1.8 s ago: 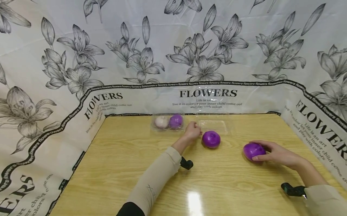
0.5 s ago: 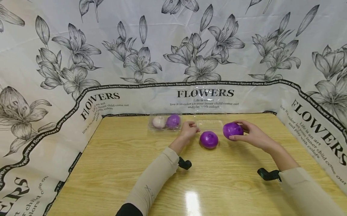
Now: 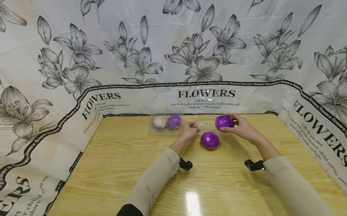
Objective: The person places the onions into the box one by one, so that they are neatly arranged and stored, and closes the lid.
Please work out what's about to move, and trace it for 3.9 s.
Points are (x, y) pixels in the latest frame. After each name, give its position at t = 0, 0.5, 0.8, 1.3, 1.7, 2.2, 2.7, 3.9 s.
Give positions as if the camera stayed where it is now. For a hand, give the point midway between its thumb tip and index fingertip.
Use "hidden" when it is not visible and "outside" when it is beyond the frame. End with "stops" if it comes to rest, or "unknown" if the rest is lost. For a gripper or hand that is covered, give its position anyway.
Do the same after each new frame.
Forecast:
purple onion: (224, 124) (218, 122) (215, 121) (210, 121) (207, 122) stops
right hand: (228, 121) (222, 119) (219, 119) (213, 119) (211, 119) (209, 120) (209, 121) (213, 119)

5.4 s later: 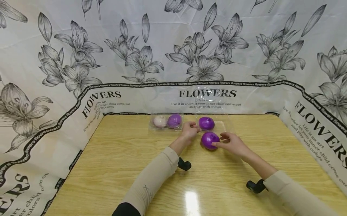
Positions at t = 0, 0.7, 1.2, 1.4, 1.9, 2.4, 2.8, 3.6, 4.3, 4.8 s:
purple onion: (210, 141) (210, 141) (210, 142) (210, 144) (214, 141) (220, 132) (224, 125) (225, 121) (223, 121) (222, 122)
right hand: (221, 138) (217, 138) (217, 138) (217, 140) (220, 137) (225, 128) (229, 122) (229, 118) (227, 118) (225, 120)

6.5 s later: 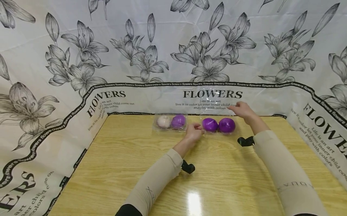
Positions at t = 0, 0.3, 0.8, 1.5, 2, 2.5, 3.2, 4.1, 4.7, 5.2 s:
right hand: (238, 104) (236, 100) (237, 98) (242, 96) (243, 99) (245, 104) (247, 116) (245, 128) (242, 133) (242, 134)

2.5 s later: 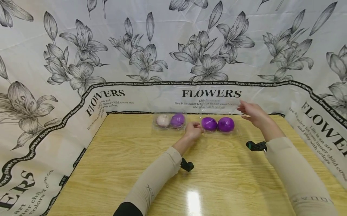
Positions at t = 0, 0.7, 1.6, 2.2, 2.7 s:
right hand: (244, 103) (246, 115) (244, 127) (241, 132) (241, 132)

